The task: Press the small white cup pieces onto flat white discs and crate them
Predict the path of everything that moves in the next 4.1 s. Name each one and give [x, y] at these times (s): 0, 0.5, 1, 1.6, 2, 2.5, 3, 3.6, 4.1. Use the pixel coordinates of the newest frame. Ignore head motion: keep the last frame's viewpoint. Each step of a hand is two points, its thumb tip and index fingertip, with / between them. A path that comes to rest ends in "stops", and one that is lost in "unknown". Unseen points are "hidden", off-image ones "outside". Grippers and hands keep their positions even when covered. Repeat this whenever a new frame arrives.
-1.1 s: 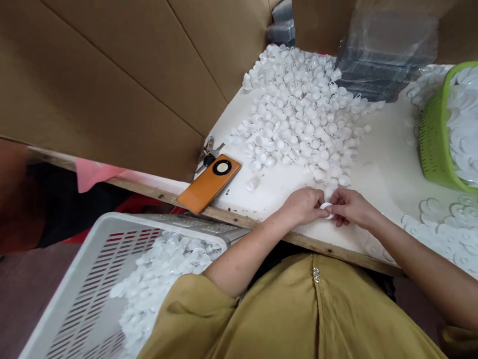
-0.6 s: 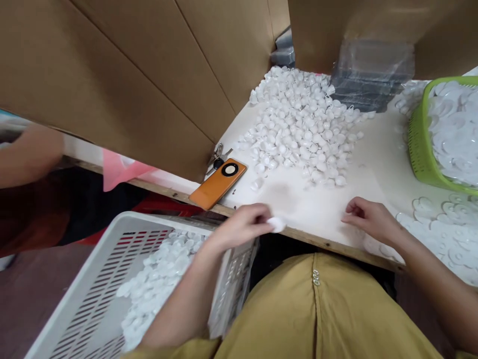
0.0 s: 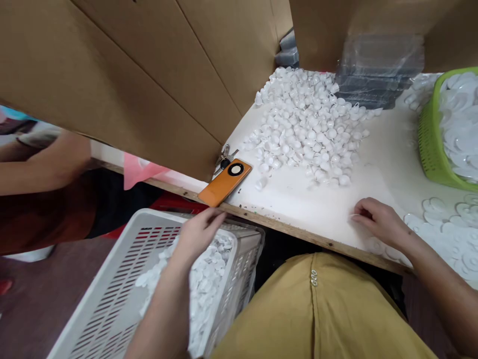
flat white disc: [355, 215] [357, 207] [330, 204] [329, 200] [329, 205] hidden hidden hidden hidden
flat white disc: hidden hidden hidden hidden hidden [407, 220] [388, 202] [319, 202] [316, 205]
left hand: [227, 219]/[226, 223] [316, 198]/[316, 193] [329, 208]/[326, 202] [333, 209]/[327, 202] [331, 212]/[327, 207] [204, 254]/[203, 248] [263, 188]/[261, 184] [319, 211]/[315, 205] [320, 209]/[314, 205]
right hand: [355, 215]/[358, 217] [356, 209]/[358, 204] [329, 202]/[337, 202] [326, 203]/[335, 200] [333, 203]/[338, 202] [401, 218]/[410, 218] [387, 203]/[390, 203] [318, 201]/[326, 202] [312, 204]/[322, 203]

